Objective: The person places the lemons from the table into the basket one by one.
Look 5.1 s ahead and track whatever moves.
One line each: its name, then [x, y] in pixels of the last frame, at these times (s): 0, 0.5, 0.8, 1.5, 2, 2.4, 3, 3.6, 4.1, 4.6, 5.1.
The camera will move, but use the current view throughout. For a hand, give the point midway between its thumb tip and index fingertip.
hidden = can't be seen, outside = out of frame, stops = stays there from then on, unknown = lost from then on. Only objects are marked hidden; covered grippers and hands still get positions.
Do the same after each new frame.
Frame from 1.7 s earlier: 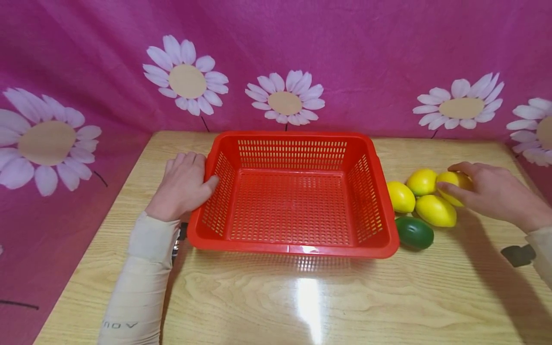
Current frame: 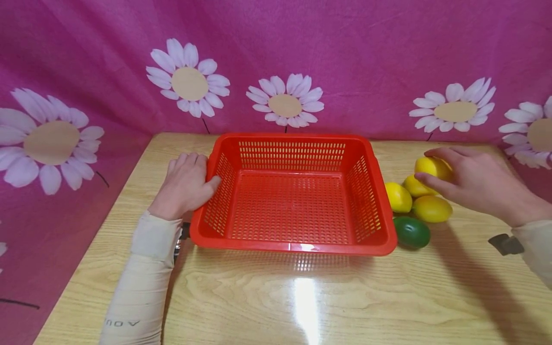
yellow lemon: [434, 172] [423, 168] [417, 166] [403, 162] [390, 163] [381, 164] [368, 165] [355, 171] [346, 176] [337, 184] [331, 191]
right hand: [419, 168] [409, 165] [404, 165] [390, 162] [378, 164] [369, 167] [356, 169] [344, 176] [336, 180] [328, 189] [324, 195]

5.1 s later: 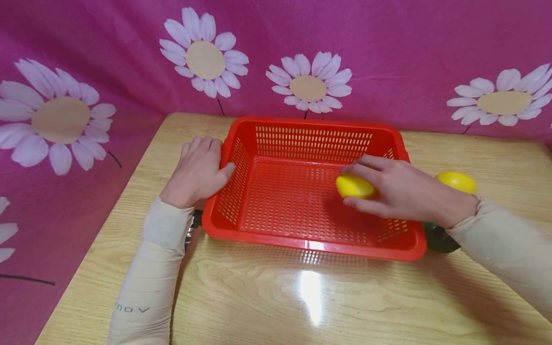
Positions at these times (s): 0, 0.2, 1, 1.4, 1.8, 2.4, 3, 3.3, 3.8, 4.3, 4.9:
yellow lemon: [355, 187] [353, 189] [350, 200] [346, 207] [344, 212] [346, 216] [347, 215] [347, 214] [347, 214] stops
right hand: [346, 191] [345, 193] [342, 206] [338, 213] [337, 218] [341, 224] [338, 221] [339, 220] [340, 215] [347, 211] [369, 196]

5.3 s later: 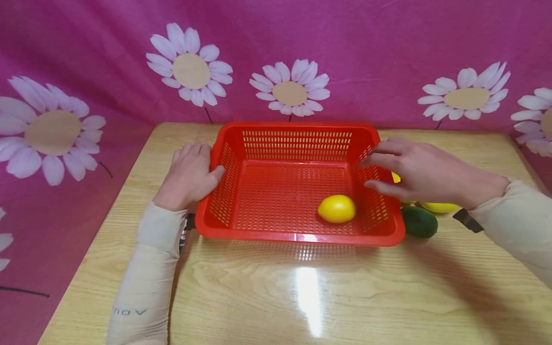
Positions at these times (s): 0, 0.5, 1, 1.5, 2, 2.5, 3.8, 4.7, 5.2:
right hand: [366, 181] [381, 174] [391, 168] [401, 162] [410, 164] [417, 164] [418, 172] [413, 173] [411, 172]

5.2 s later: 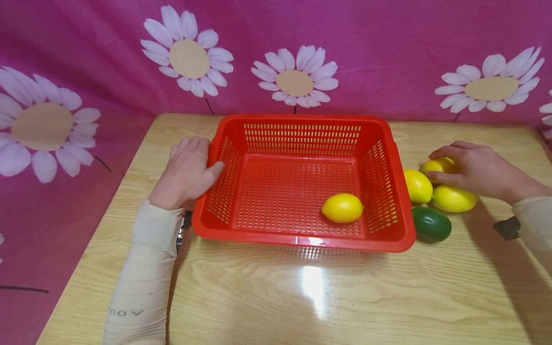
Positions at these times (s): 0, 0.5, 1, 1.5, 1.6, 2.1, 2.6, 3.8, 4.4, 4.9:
yellow lemon: [441, 171] [442, 169] [444, 169] [448, 168] [449, 167] [451, 165] [452, 162] [449, 159] [444, 158] [441, 158]
right hand: [425, 169] [426, 168] [428, 168] [432, 166] [433, 166] [435, 164] [439, 163] [436, 162] [431, 163] [427, 163]

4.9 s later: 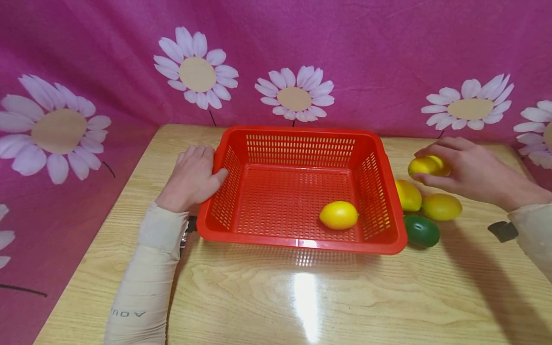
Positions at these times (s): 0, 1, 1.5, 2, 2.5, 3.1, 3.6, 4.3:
yellow lemon: [427, 168] [420, 160] [412, 156] [403, 154] [391, 152] [376, 154] [366, 159] [355, 163]
right hand: [416, 173] [409, 167] [402, 162] [392, 161] [382, 158] [366, 161] [356, 165] [346, 167]

